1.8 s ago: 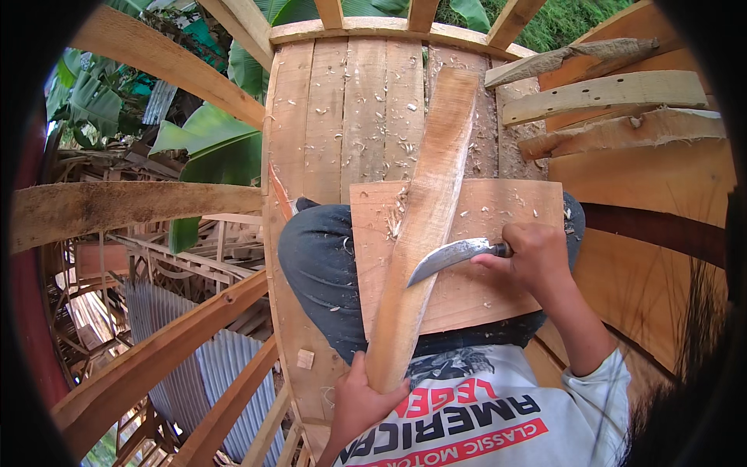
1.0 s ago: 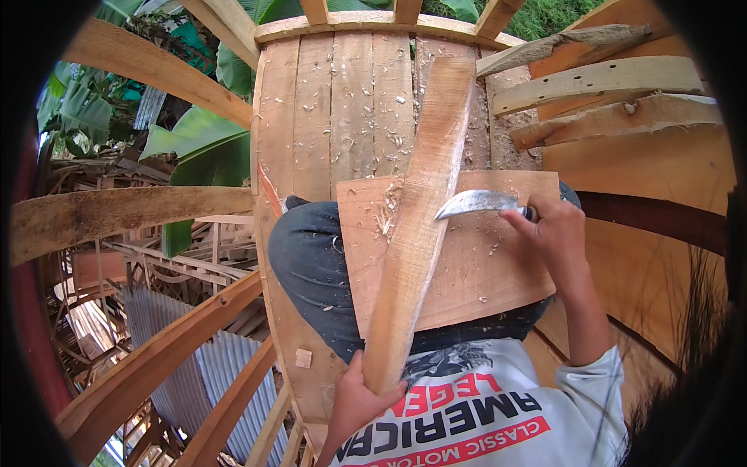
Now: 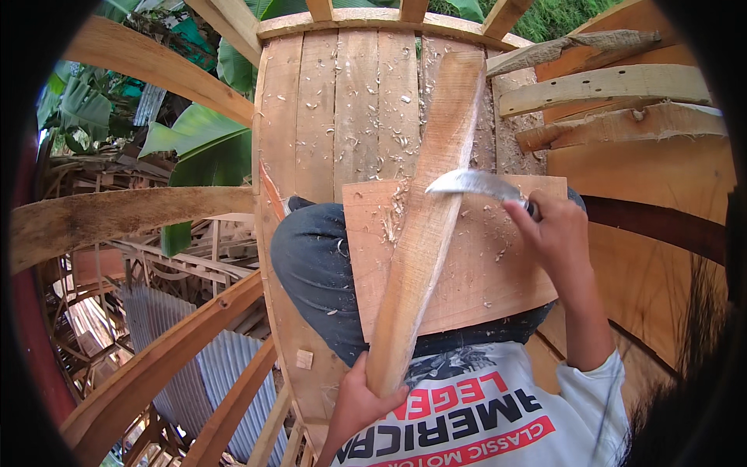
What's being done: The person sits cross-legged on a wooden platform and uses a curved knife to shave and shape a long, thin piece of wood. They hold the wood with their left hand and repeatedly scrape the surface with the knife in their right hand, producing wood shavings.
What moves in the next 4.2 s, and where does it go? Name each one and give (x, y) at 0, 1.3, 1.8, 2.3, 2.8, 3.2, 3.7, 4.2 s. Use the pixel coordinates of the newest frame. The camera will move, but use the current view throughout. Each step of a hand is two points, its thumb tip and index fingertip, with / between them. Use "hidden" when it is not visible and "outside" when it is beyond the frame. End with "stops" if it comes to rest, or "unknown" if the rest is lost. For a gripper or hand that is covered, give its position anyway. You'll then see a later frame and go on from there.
curved knife: (486, 184) (504, 216) (508, 229) (499, 236) (515, 241) (553, 205) (514, 241) (487, 272)
long thin piece of wood: (427, 224) (463, 210) (470, 200) (477, 206) (481, 202) (492, 217) (460, 194) (449, 267)
left hand: (407, 386)/(385, 357) (411, 382)/(427, 337) (408, 368)/(438, 335) (452, 359)/(449, 335) (445, 349)/(434, 326) (446, 373)/(439, 347) (428, 349)/(420, 321) (401, 399)/(397, 379)
right hand: (496, 212)/(533, 226) (470, 279)/(465, 274) (482, 291)/(462, 259) (470, 290)/(453, 261) (530, 260)/(530, 261) (559, 228)/(573, 231) (527, 263)/(545, 257) (495, 292)/(518, 285)

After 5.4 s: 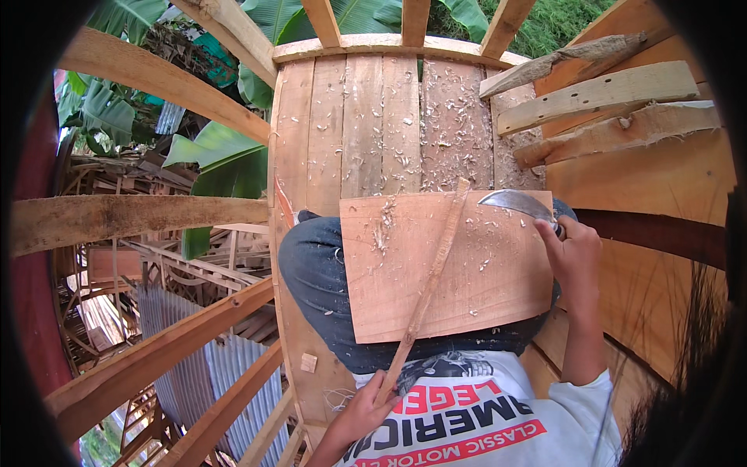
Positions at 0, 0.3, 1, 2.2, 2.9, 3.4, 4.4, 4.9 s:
curved knife: (526, 204) (440, 313) (542, 200) (433, 313) (504, 203) (436, 293) (443, 296) (567, 146)
right hand: (521, 235)/(552, 249) (456, 321)/(494, 312) (538, 220)/(564, 239) (444, 325)/(487, 313) (508, 221)/(545, 234) (446, 300)/(489, 285) (453, 302)/(500, 289) (550, 174)/(574, 209)

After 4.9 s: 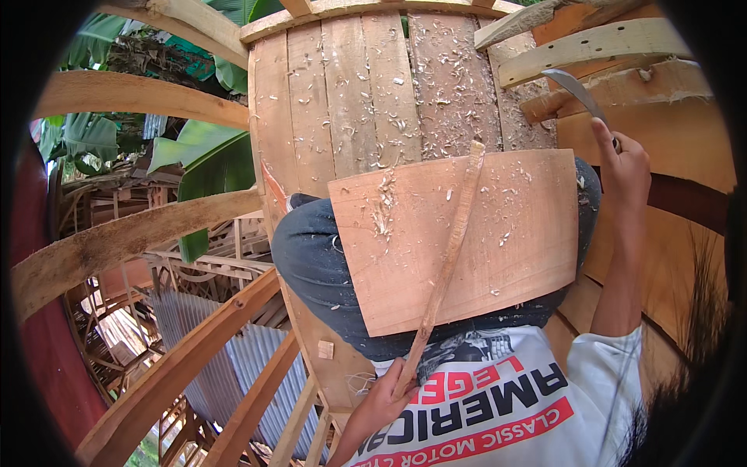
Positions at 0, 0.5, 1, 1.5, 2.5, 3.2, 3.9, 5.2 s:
curved knife: (584, 97) (471, 212) (489, 194) (466, 199) (489, 229) (505, 239) (481, 245) (496, 262)
long thin piece of wood: (446, 272) (430, 262) (425, 262) (432, 254) (400, 205) (411, 236) (428, 269) (456, 273)
left hand: (418, 385)/(414, 368) (415, 382)/(417, 371) (408, 385)/(415, 368) (415, 382)/(421, 364) (389, 353)/(362, 338) (410, 357)/(372, 350) (419, 372)/(387, 361) (433, 379)/(390, 367)
right hand: (568, 129)/(595, 168) (484, 219)/(530, 213) (508, 193)/(550, 202) (482, 188)/(529, 183) (497, 250)/(511, 248) (514, 256)/(523, 252) (494, 260)/(527, 246) (508, 276)/(553, 266)

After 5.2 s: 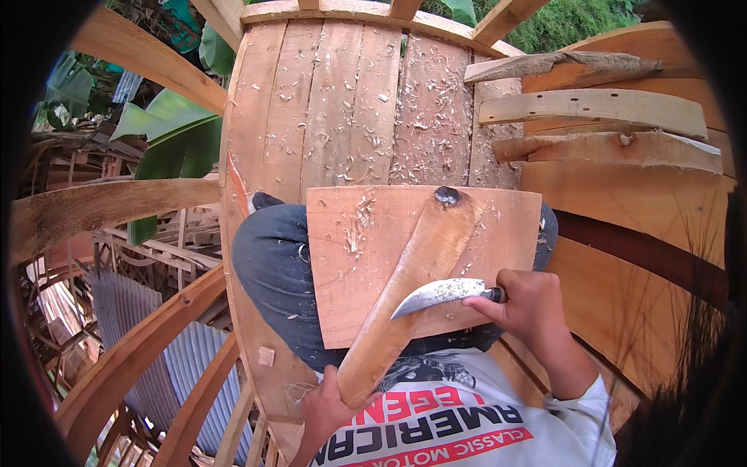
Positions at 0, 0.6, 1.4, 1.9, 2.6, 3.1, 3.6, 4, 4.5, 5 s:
curved knife: (453, 290) (465, 285) (472, 293) (480, 263) (466, 271) (430, 296) (447, 257) (450, 286) (458, 293) (467, 270)
long thin piece of wood: (407, 294) (418, 295) (423, 294) (408, 285) (408, 292) (397, 281) (367, 245) (440, 217) (454, 225) (428, 235)
left hand: (380, 396)/(337, 381) (379, 392)/(340, 378) (382, 395)/(342, 380) (382, 389)/(343, 374) (380, 391)/(340, 377) (375, 384)/(334, 372) (368, 369)/(325, 352) (412, 362)/(360, 343) (409, 371)/(368, 358) (394, 379)/(351, 364)
right hand: (464, 303)/(507, 297) (475, 299)/(521, 294) (478, 306)/(521, 303) (487, 271)/(530, 274) (478, 294)/(510, 302) (460, 345)/(460, 333) (461, 304)/(464, 306) (461, 309)/(470, 309) (468, 313)/(476, 304) (472, 291)/(496, 282)

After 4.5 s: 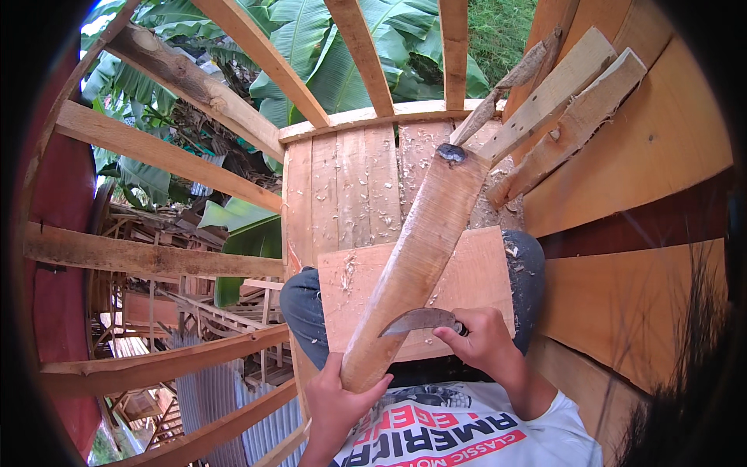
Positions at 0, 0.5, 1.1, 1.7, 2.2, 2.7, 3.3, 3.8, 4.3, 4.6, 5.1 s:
curved knife: (428, 319) (432, 299) (437, 295) (417, 317) (419, 313) (492, 270) (490, 285) (482, 291) (438, 325) (437, 320) (539, 219)
long thin piece of wood: (414, 266) (399, 277) (386, 283) (397, 269) (398, 268) (375, 259) (456, 269) (460, 266) (460, 252) (452, 255) (480, 274)
left hand: (387, 379)/(354, 363) (377, 386)/(346, 370) (374, 382)/(348, 364) (377, 381)/(357, 358) (382, 381)/(362, 360) (375, 364)/(344, 349) (414, 371)/(410, 333) (410, 383)/(426, 361) (415, 378)/(426, 347) (410, 380)/(422, 350) (389, 402)/(406, 371)
right hand: (432, 332)/(454, 330) (432, 313)/(467, 309) (436, 309)/(465, 310) (419, 329)/(460, 314) (421, 321)/(467, 308) (484, 281)/(496, 284) (438, 314)/(444, 294) (477, 306)/(455, 308) (428, 337)/(466, 323) (434, 329)/(476, 306) (520, 239)/(535, 259)

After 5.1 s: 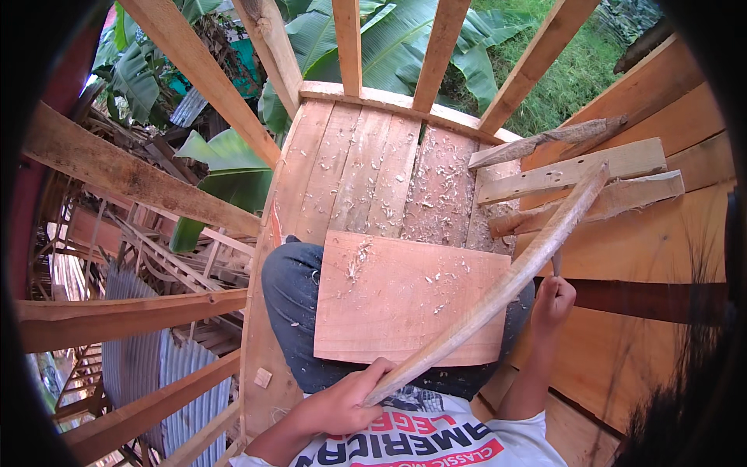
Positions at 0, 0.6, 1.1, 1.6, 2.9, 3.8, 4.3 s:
curved knife: (556, 264) (434, 334) (436, 334) (441, 324) (488, 291) (423, 319) (436, 321)
long thin piece of wood: (496, 297) (469, 265) (467, 279) (454, 279) (453, 289) (420, 261) (448, 277)
left hand: (377, 406)/(398, 376) (380, 382)/(388, 346) (370, 393)/(383, 360) (361, 396)/(379, 365) (356, 398)/(376, 367) (389, 375)/(408, 337) (400, 391)/(428, 355)
right hand: (541, 277)/(535, 296) (434, 340)/(473, 330) (441, 335)/(471, 331) (445, 327)/(471, 326) (471, 310)/(480, 313) (432, 355)/(422, 342) (444, 359)/(434, 347)

